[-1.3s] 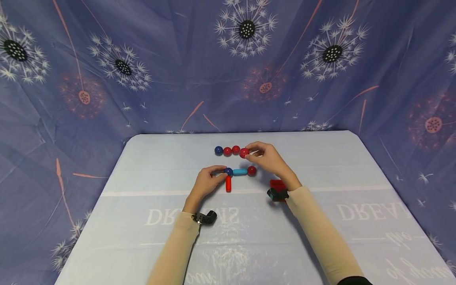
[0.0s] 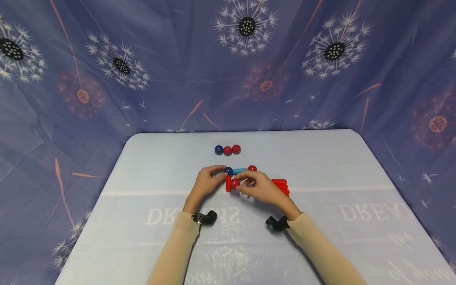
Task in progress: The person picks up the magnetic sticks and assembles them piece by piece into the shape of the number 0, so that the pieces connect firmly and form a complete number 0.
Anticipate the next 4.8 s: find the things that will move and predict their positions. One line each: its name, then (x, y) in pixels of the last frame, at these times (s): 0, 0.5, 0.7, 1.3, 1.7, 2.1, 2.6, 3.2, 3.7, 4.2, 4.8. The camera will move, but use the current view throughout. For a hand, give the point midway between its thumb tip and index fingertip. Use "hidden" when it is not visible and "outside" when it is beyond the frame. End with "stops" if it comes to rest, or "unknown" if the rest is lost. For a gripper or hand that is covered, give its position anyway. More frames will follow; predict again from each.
red magnetic ball: (235, 184) (234, 185) (233, 187) (229, 192) (229, 193) (228, 193) (229, 193) (229, 194) (230, 194) (230, 194) (231, 190)
left hand: (227, 171) (227, 171) (227, 171) (226, 170) (226, 169) (227, 170) (226, 169) (226, 171) (227, 185) (231, 195) (233, 191)
right hand: (236, 185) (235, 188) (235, 189) (230, 194) (231, 195) (230, 195) (230, 195) (231, 195) (249, 186) (276, 179) (285, 182)

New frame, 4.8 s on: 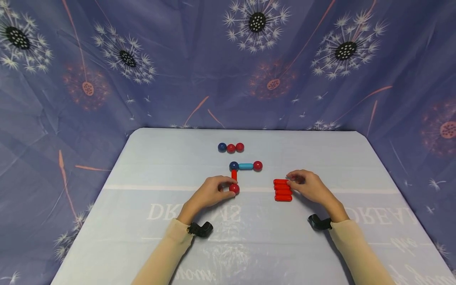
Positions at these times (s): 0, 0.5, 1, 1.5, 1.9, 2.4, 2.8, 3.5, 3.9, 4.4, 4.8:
red magnetic ball: (234, 188) (239, 186) (241, 182) (240, 180) stops
red magnetic stick: (281, 181) (281, 182) (281, 181) (280, 180) (274, 174) (261, 176) (255, 180) (251, 181) (252, 182) (251, 183) (247, 187)
blue and red ball-and-stick assembly: (234, 166) (236, 164) (238, 161) stops
left hand: (236, 190) (238, 186) (241, 182) (240, 181) stops
right hand: (289, 182) (288, 183) (288, 183) (285, 181) (279, 177) (267, 179) (261, 183) (256, 184) (259, 183) (257, 187) (252, 191)

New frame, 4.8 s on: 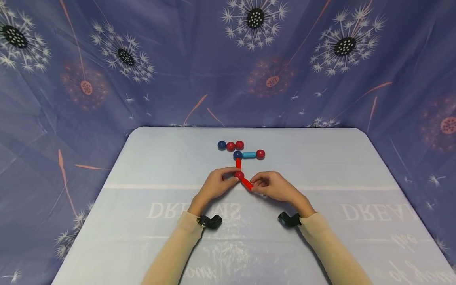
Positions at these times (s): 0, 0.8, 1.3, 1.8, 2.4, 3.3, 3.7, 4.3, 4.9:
red magnetic stick: (247, 184) (242, 188) (241, 189) (239, 190) (239, 190) (239, 190) (239, 190) (239, 190) (236, 190)
right hand: (252, 188) (243, 191) (241, 191) (246, 183) (244, 153) (243, 139) (241, 143) (240, 146) (245, 141)

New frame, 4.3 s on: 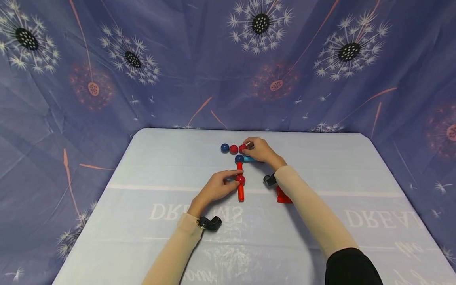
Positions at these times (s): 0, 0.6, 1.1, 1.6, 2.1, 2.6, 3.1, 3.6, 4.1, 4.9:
red magnetic ball: (243, 149) (248, 144) (249, 145) (249, 152) (249, 168) (246, 179) (241, 189) (236, 197) (237, 202) (236, 203)
right hand: (243, 148) (249, 144) (250, 145) (251, 152) (251, 169) (247, 181) (241, 192) (237, 201) (237, 205) (237, 205)

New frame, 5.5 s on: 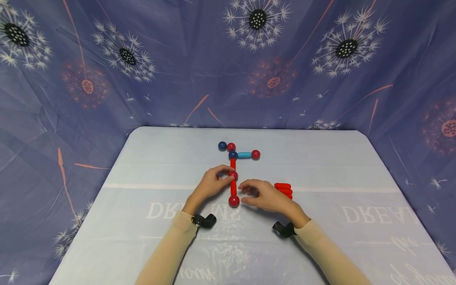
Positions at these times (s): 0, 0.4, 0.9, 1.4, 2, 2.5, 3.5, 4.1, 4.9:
red magnetic stick: (283, 186) (283, 186) (283, 186) (283, 186) (283, 186) (283, 184) (274, 178) (258, 190) (255, 198)
right hand: (241, 198) (251, 189) (273, 178) (285, 182) (288, 185) (287, 185) (277, 181) (261, 193) (258, 201)

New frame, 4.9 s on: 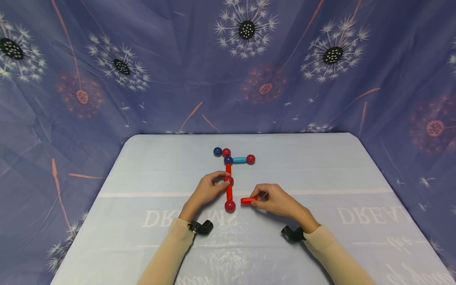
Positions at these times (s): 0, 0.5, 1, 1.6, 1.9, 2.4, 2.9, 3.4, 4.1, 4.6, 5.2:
left hand: (229, 181) (229, 181) (229, 181) (229, 181) (229, 180) (223, 185) (229, 203) (231, 205) stops
right hand: (252, 205) (249, 207) (247, 209) (246, 210) (246, 210) (246, 210) (246, 209) (251, 204) (281, 193) (279, 195) (271, 177)

